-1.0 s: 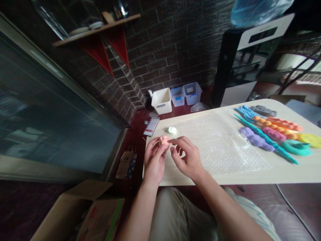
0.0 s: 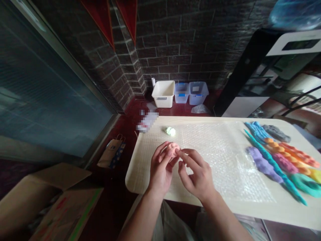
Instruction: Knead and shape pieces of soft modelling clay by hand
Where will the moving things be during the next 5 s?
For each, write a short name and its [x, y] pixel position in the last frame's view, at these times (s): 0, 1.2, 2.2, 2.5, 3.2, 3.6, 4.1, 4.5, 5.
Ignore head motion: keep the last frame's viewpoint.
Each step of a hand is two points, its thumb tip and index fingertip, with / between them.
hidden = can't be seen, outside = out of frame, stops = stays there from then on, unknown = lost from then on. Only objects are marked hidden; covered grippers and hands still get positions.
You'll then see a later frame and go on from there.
peach-pink clay lump: [173, 149] [172, 151] [170, 155] [171, 152] [171, 150] [171, 151] [172, 153] [172, 154] [179, 153]
left hand: [172, 150]/[168, 143] [173, 153]/[172, 145] [167, 149]/[170, 142] [170, 150]/[168, 142] [170, 151]/[169, 144] [169, 151]/[169, 140] [172, 153]/[173, 141] [171, 152]/[170, 140] [183, 158]/[173, 144]
right hand: [181, 164]/[175, 151] [179, 162]/[173, 151] [175, 166]/[169, 155] [179, 165]/[173, 149] [177, 164]/[171, 151] [182, 164]/[176, 150] [182, 163]/[175, 155] [182, 163]/[174, 154] [180, 153]/[179, 143]

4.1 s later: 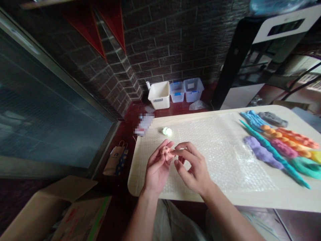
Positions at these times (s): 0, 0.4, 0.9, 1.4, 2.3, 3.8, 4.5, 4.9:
peach-pink clay lump: [167, 153] [168, 154] [175, 152] [195, 154] [179, 152] [176, 150] [180, 153] [191, 151]
left hand: [166, 154]/[167, 142] [165, 152]/[164, 141] [179, 157]/[169, 144] [169, 156]/[167, 152] [178, 156]/[177, 152] [176, 156]/[169, 144] [180, 161]/[175, 150] [174, 162]/[170, 155]
right hand: [177, 161]/[168, 155] [176, 161]/[168, 153] [174, 152]/[173, 142] [196, 139]/[185, 138] [205, 136]/[185, 136] [181, 155]/[178, 141] [177, 157]/[174, 144] [181, 152]/[184, 147]

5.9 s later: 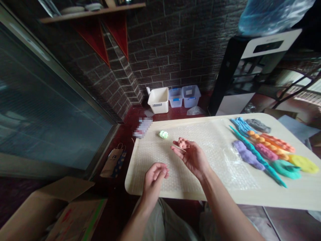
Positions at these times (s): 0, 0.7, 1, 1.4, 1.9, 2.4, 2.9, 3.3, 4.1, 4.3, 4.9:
peach-pink clay lump: [183, 143] [185, 141] [184, 139] [181, 140] [186, 137] [184, 142] [206, 136] [260, 137] [260, 141] stops
left hand: [167, 167]/[166, 168] [163, 169]/[164, 169] [165, 155]/[167, 157] [164, 158]/[167, 158] [165, 158]/[168, 158] [165, 158]/[168, 158] [165, 159]/[167, 158] [166, 158]/[167, 158] [165, 158]/[166, 158] [166, 158]/[166, 158] [167, 138]/[164, 128]
right hand: [185, 142]/[182, 141] [187, 135]/[184, 140] [183, 140]/[186, 137] [180, 144]/[184, 136] [191, 134]/[187, 140] [188, 137]/[186, 143] [209, 135]/[209, 135] [258, 138]/[267, 134] [265, 154]/[265, 147] [198, 160]/[197, 158] [178, 148]/[176, 148]

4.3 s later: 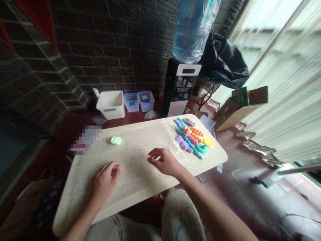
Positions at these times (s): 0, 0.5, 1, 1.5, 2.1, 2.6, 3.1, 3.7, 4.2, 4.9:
pale green clay lump: [116, 141] [116, 141] [116, 138] [100, 156] [124, 152] hidden hidden [105, 179] [99, 198] hidden
left hand: [119, 168]/[119, 167] [118, 145]/[115, 135] [118, 142]/[119, 135] [113, 153]/[110, 156] [139, 148]/[132, 158] [133, 147]/[133, 149] [127, 155]/[120, 168] [127, 165]/[116, 184] [109, 172]/[109, 181] [116, 146]/[111, 164]
right hand: [149, 159]/[149, 157] [132, 153]/[129, 154] [132, 149]/[130, 152] unknown

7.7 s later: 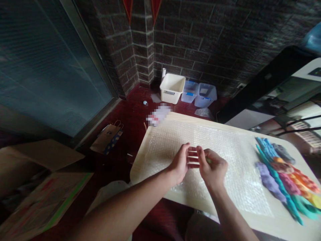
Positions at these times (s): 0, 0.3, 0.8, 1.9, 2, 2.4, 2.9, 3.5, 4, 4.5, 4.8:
pale green clay lump: [209, 161] hidden hidden [183, 150] [183, 152] [184, 151] [186, 151] [186, 150] [186, 153] [191, 154] [193, 160]
left hand: [190, 142]/[197, 151] [189, 146]/[196, 155] [181, 133]/[187, 144] [186, 134]/[186, 148] [187, 134]/[185, 150] [188, 135]/[187, 151] [185, 135]/[188, 147] [183, 135]/[189, 143] [189, 137]/[187, 146] [192, 138]/[197, 151] [198, 141]/[200, 159]
right hand: [198, 149]/[197, 159] [194, 150]/[194, 162] [172, 167]/[179, 143] [190, 153]/[188, 146] [189, 154]/[187, 146] [192, 154]/[187, 147] [183, 156]/[186, 142] [185, 157]/[186, 145] [184, 159]/[185, 144] [187, 156]/[189, 149] [198, 150]/[194, 159]

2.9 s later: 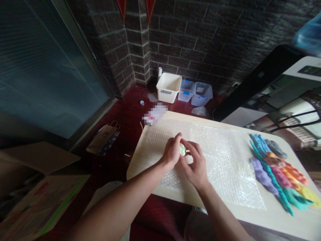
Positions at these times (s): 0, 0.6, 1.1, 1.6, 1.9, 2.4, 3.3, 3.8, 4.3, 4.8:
pale green clay lump: [182, 149] [182, 148] [182, 151] [187, 152] [189, 157] [196, 151] [190, 150] [189, 159] [191, 155] [188, 159]
left hand: [181, 133]/[184, 145] [179, 133]/[185, 141] [185, 135]/[183, 144] [188, 136]/[193, 149] [194, 139]/[196, 157] [201, 153]/[195, 155] [196, 144]/[191, 154] [192, 144]/[188, 154] [194, 142]/[188, 153] [191, 138]/[190, 153]
right hand: [180, 154]/[182, 140] [181, 155]/[182, 143] [180, 157]/[180, 142] [183, 154]/[185, 147] [194, 147]/[190, 156] [206, 145]/[193, 150] [197, 146]/[189, 159] [193, 146]/[183, 163] [200, 146]/[189, 164] [192, 146]/[187, 160]

